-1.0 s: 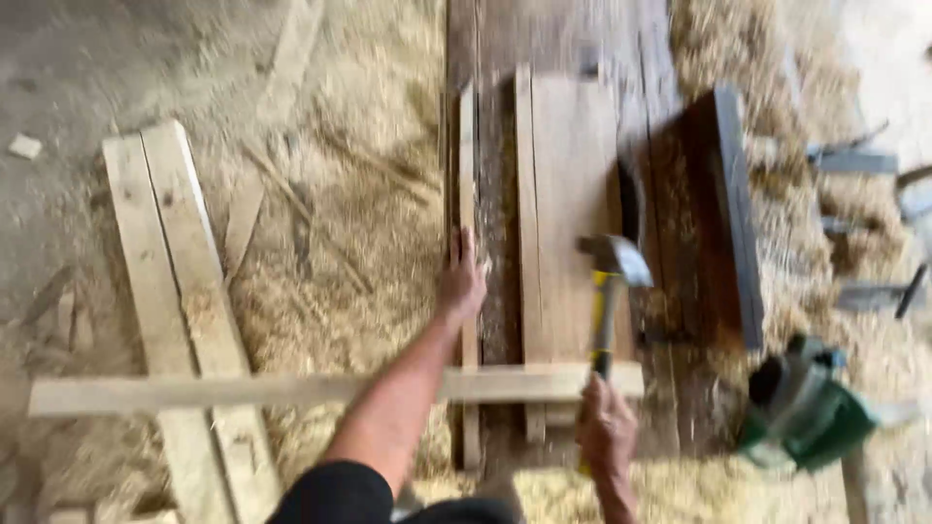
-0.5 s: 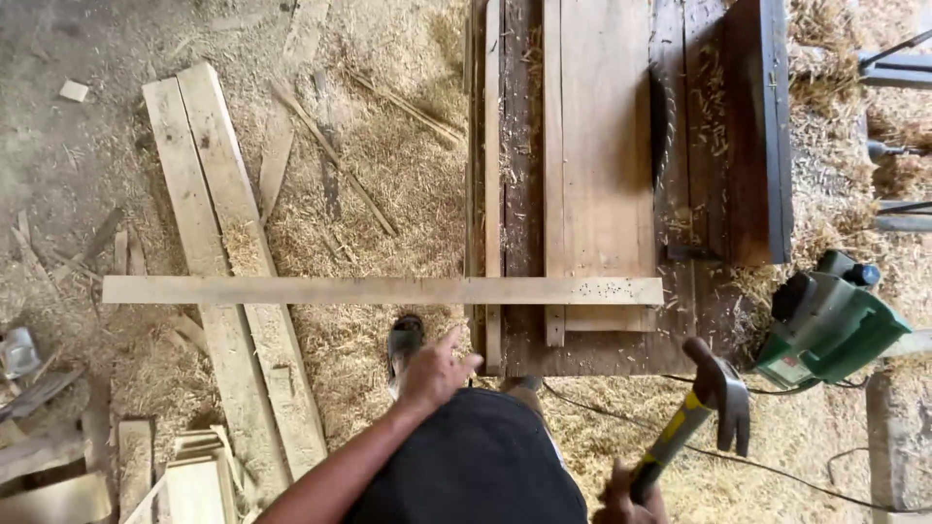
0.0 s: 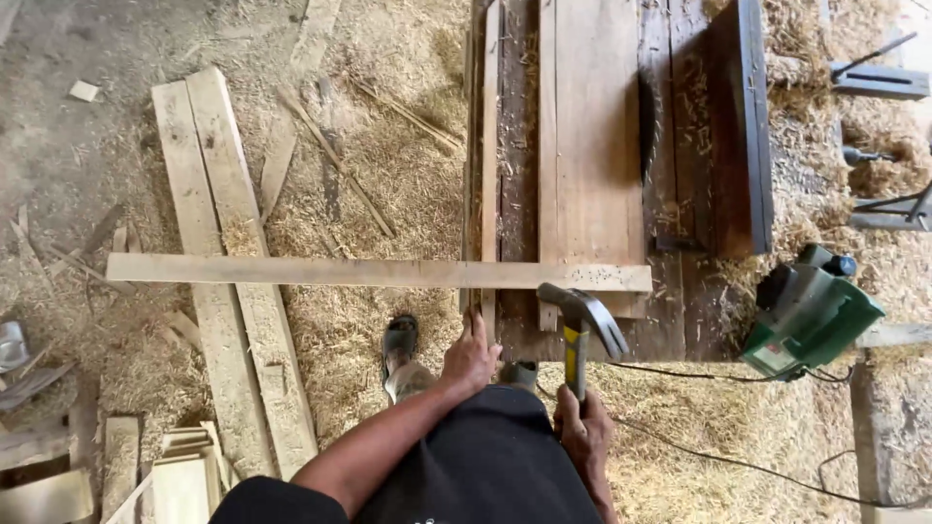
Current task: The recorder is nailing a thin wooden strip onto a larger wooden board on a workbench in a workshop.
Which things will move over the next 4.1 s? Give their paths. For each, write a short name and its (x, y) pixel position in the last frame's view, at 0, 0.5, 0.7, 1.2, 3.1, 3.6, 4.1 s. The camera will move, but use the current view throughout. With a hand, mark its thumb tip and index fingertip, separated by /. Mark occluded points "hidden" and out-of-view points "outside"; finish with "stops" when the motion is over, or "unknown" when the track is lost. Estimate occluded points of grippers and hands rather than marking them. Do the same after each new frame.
claw hammer with yellow and black handle: (575, 357) (565, 361) (532, 345) (542, 350) (707, 318) stops
wooden board sled with long nailed cross strip: (502, 275) (502, 275) (502, 275) (502, 275) (511, 216) (514, 231) (503, 229)
right hand: (568, 392)/(564, 405) (556, 388)/(562, 389) (537, 380)/(548, 385) (535, 379)/(545, 388) (571, 226)/(579, 194) (565, 243)/(575, 209) (568, 245)/(565, 214)

